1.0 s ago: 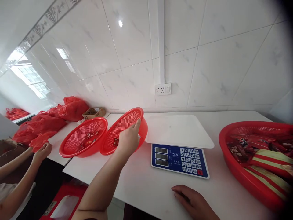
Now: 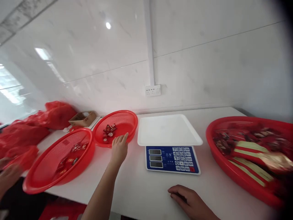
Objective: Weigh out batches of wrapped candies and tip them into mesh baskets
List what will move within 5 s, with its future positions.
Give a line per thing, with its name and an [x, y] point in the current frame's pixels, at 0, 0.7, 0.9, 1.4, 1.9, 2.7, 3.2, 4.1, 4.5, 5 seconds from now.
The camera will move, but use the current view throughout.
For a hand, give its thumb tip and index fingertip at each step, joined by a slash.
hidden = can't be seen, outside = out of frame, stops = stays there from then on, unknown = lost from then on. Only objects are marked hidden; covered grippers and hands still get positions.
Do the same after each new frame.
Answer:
large red candy packet with cartoon print: hidden hidden [245, 138] [183, 142] [168, 156] [162, 133] stops
small orange-red candy: hidden hidden hidden hidden hidden hidden hidden hidden [252, 138] [257, 119]
left hand: [125, 142]/[128, 134] [130, 140]/[126, 133] [128, 141]/[128, 137] [145, 153]/[146, 145] [160, 151]/[160, 149] [170, 174]/[173, 176] [171, 173]/[172, 175] [173, 176]/[175, 179] stops
right hand: [171, 195]/[167, 196] [249, 158]/[243, 141] [248, 143]/[240, 136] [184, 147]/[179, 139] [172, 156]/[172, 155] [244, 167]/[235, 159] [234, 150]/[228, 149] [250, 162]/[227, 142] [251, 141]/[241, 139] [245, 120]/[241, 116]

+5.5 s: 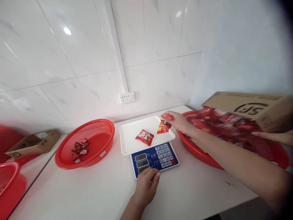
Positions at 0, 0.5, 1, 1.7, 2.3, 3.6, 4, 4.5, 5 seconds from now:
small red and white candy packet: hidden hidden hidden [224, 115] [157, 124] [148, 129] stops
small orange-red candy: hidden hidden hidden hidden [167, 129] [160, 136] stops
red packet with yellow lettering: [164, 126] [198, 131] [200, 133] stops
small orange-red candy: [167, 116] [200, 122] hidden hidden hidden hidden hidden hidden hidden
left hand: [158, 173]/[161, 176] [162, 177]/[165, 180] [163, 176]/[165, 179] [163, 177]/[166, 179] [159, 174]/[163, 177] [161, 174]/[162, 172] outside outside outside
right hand: [165, 119]/[162, 117] [202, 127]/[201, 126] [218, 137]/[201, 124] [221, 118]/[219, 113] [155, 123]/[155, 124] [209, 128]/[202, 122] [220, 137]/[212, 127] [235, 153]/[221, 139] [231, 152]/[223, 147]

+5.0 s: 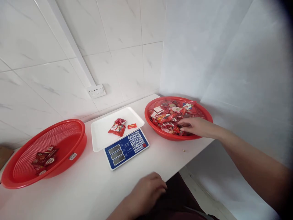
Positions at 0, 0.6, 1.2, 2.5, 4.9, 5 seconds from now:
small red and white candy packet: hidden hidden [164, 126] [123, 126] stops
left hand: [162, 189]/[169, 191] [113, 140]/[114, 136] [121, 160]/[125, 156] [113, 161]/[115, 158] [77, 167]/[81, 165] [78, 166]/[82, 164]
right hand: [181, 128]/[177, 126] [169, 119]/[163, 113] [171, 130]/[163, 121] [130, 128]/[127, 125] [155, 125]/[156, 125] [138, 131]/[137, 132]

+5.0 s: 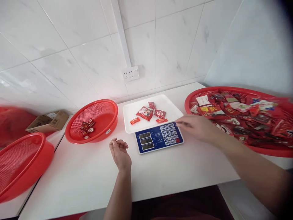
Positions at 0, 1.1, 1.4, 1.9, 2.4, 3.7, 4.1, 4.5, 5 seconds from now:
red mesh basket: [22, 166] [22, 166] [22, 166] [22, 166] [22, 166] outside [23, 210] [80, 191] [83, 195]
small orange-red candy: [135, 121] [135, 121] [135, 121] [138, 119] hidden [143, 126] stops
small red and white candy packet: [160, 114] [160, 114] [160, 114] [160, 114] [160, 114] [160, 114] [160, 114] [160, 114] [145, 118]
left hand: [115, 141]/[117, 140] [119, 140]/[121, 139] [126, 139]/[127, 138] [140, 123]/[141, 118] [163, 117]/[158, 107] [41, 165]/[22, 170] [88, 170]/[86, 155] [125, 185]/[133, 162] [136, 176]/[143, 156]
right hand: [179, 122]/[175, 123] [202, 137]/[196, 132] [176, 153]/[172, 154] [174, 153]/[170, 155] [175, 155]/[170, 155] [173, 155]/[170, 155] [173, 156]/[169, 156] [167, 124]/[163, 120] [144, 122]/[139, 112]

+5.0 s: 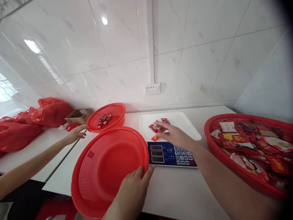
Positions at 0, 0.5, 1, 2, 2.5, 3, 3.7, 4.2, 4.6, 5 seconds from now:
red mesh basket: [111, 169] [104, 171] [103, 170] [106, 169] [106, 166] [107, 151] [103, 143] stops
large red candy packet with cartoon print: [156, 128] [156, 128] [156, 128] [156, 128] [158, 125] [114, 150] stops
small red and white candy packet: [165, 121] [166, 121] [167, 122] [99, 151] stops
small orange-red candy: [156, 137] [156, 137] [156, 137] [144, 140] hidden hidden hidden hidden hidden hidden
small red and white candy packet: [161, 130] [103, 160] stops
round white and red candy packet: [248, 165] [248, 165] [248, 165] [248, 165] [248, 165] [248, 165] [248, 165] [244, 158] [275, 146] [272, 148]
left hand: [143, 182]/[152, 165] [139, 189]/[150, 170] [137, 189]/[148, 171] [136, 187]/[148, 170] [133, 185]/[147, 170] [131, 165]/[136, 157] [150, 162]/[152, 154] [157, 168]/[159, 161] [157, 168]/[159, 162] [157, 170]/[158, 164]
right hand: [160, 133]/[156, 123] [169, 122]/[165, 121] [169, 125]/[166, 125] [147, 138]/[142, 131] [158, 130]/[158, 120] [181, 144]/[175, 129] [269, 164]/[256, 154] [250, 166]/[236, 151] [267, 144]/[266, 144] [272, 144]/[265, 141]

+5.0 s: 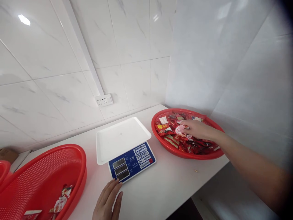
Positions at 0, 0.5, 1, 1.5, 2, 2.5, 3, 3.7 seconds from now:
round white and red candy packet: [182, 130] [132, 156] [123, 140] [129, 137] [129, 141] stops
small dark red candy packet: hidden [125, 152] [109, 143] [116, 136] [120, 142] stops
red packet with yellow lettering: [163, 128] [163, 128] [163, 128] [163, 128] [163, 128] [161, 129] [156, 126] [132, 147]
left hand: [120, 195]/[122, 185] [127, 158]/[130, 149] [111, 142]/[116, 142] [116, 138]/[117, 137] [114, 148]/[117, 133] [118, 152]/[117, 141] [132, 164]/[131, 152] [120, 173]/[113, 163]
right hand: [181, 128]/[179, 127] [131, 153]/[132, 152] [125, 134]/[125, 137] [130, 133]/[131, 134] [132, 136]/[131, 129] [161, 133]/[155, 125] [164, 134]/[153, 126] [133, 145]/[130, 143]

